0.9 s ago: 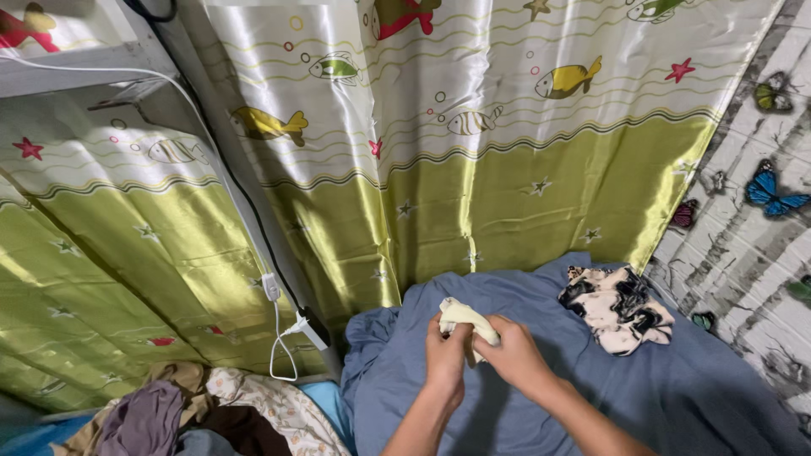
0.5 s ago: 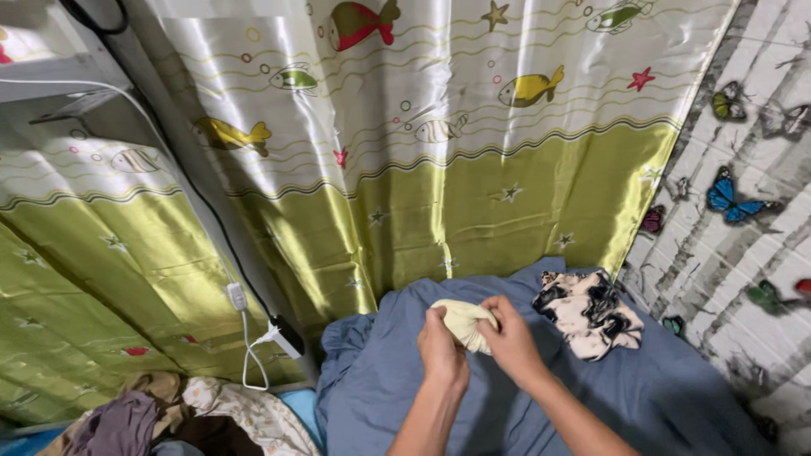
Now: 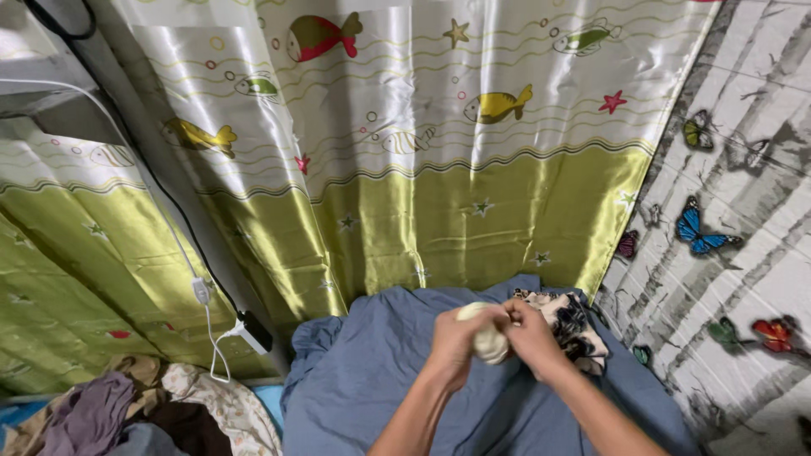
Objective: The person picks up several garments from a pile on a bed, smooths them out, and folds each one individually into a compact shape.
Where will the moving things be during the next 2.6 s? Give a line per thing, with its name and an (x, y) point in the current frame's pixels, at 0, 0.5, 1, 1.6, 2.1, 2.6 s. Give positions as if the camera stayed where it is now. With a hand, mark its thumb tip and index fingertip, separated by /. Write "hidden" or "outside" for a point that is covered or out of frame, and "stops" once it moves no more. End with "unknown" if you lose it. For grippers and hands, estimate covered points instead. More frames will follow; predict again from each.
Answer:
pale yellow small garment: (487, 329) (502, 329) (522, 364) (506, 300) (489, 313) (497, 328)
left hand: (491, 314)/(497, 314) (462, 315)/(470, 313) (476, 320)/(475, 343) (472, 348)/(454, 347) (443, 354)/(420, 341) (295, 435)/(260, 422)
right hand: (497, 319)/(493, 314) (514, 332)/(516, 317) (538, 344)/(516, 352) (506, 298)/(508, 295) (492, 324)/(491, 308) (341, 387)/(335, 368)

